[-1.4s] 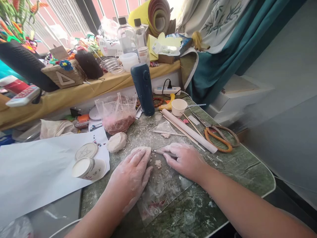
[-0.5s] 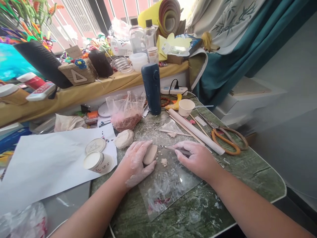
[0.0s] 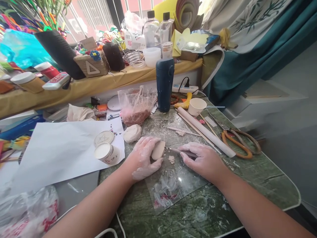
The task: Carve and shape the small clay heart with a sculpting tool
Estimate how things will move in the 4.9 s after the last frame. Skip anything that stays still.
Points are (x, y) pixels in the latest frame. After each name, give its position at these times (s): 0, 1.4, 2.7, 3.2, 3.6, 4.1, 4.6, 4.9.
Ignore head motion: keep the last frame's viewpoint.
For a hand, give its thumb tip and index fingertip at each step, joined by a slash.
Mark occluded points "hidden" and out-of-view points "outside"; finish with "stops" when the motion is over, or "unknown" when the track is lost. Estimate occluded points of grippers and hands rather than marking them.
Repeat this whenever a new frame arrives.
slim metal sculpting tool: (184, 153) (182, 156) (183, 155) (182, 156) (181, 153) (178, 158) (182, 152) (181, 153)
right hand: (183, 154)/(177, 152) (182, 156)/(176, 156) (182, 155)/(176, 154) (181, 157)/(175, 156) (182, 154)/(176, 152) (179, 158)/(173, 158) (182, 153)/(175, 151) (181, 154)/(174, 152)

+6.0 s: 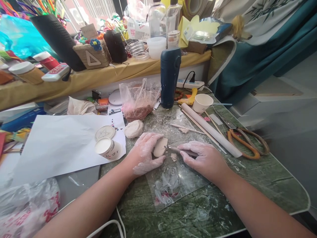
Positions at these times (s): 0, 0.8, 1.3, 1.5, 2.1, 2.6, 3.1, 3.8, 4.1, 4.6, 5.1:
slim metal sculpting tool: (183, 151) (182, 155) (184, 152) (185, 152) (185, 153) (184, 155) (183, 156) (186, 159) (184, 158) (181, 160) (183, 156)
right hand: (183, 153)/(177, 150) (183, 156)/(176, 155) (185, 153)/(179, 152) (186, 153)/(180, 151) (185, 155)/(179, 153) (183, 156)/(177, 155) (184, 157)/(177, 156) (187, 161)/(180, 159) (185, 160)/(180, 158) (183, 163)/(176, 159) (183, 159)/(177, 155)

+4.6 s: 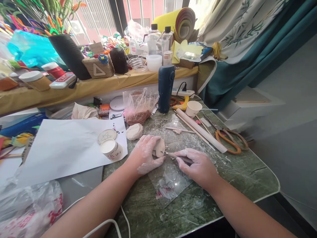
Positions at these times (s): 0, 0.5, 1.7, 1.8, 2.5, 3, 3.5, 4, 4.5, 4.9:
slim metal sculpting tool: (178, 157) (179, 154) (192, 154) (186, 154) (180, 152) (182, 154) (181, 155) (181, 157) (181, 155) (181, 159)
right hand: (180, 159)/(173, 156) (179, 156)/(175, 153) (193, 158)/(186, 152) (187, 156)/(180, 151) (179, 154)/(173, 151) (181, 154)/(175, 153) (181, 155)/(175, 154) (181, 158)/(173, 157) (182, 155)/(175, 154) (181, 159)/(174, 158)

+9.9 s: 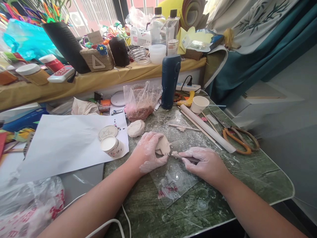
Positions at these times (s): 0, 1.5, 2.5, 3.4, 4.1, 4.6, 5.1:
slim metal sculpting tool: (185, 157) (184, 155) (188, 152) (201, 162) (189, 143) (187, 149) (188, 152)
left hand: (165, 155)/(165, 137) (165, 156)/(165, 137) (165, 156)/(165, 137) (165, 156)/(165, 137) (162, 157)/(167, 137) (162, 157)/(167, 137) (168, 157)/(171, 142)
right hand: (185, 158)/(177, 156) (184, 155)/(176, 153) (189, 156)/(181, 152) (200, 162)/(192, 160) (190, 147)/(184, 141) (188, 154)/(182, 149) (191, 156)/(184, 152)

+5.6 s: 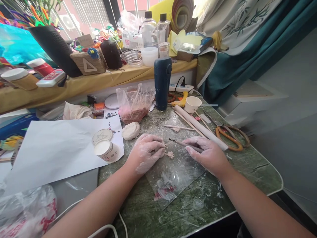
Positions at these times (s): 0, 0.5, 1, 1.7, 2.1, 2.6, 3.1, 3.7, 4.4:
small pale clay heart: (156, 151) (157, 149) (159, 147) (153, 144) (155, 146) stops
slim metal sculpting tool: (187, 145) (188, 142) (197, 135) (201, 138) (194, 142) (182, 151) stops
left hand: (164, 149)/(167, 150) (170, 151)/(168, 152) (161, 158)/(163, 137) (156, 151)/(154, 135) (157, 154)/(158, 136) (160, 154)/(157, 136) (159, 153)/(158, 137) stops
right hand: (187, 148)/(183, 144) (188, 144)/(185, 140) (194, 142)/(189, 135) (197, 136)/(194, 138) (190, 142)/(185, 140) (179, 152)/(176, 149) (182, 153)/(178, 150) stops

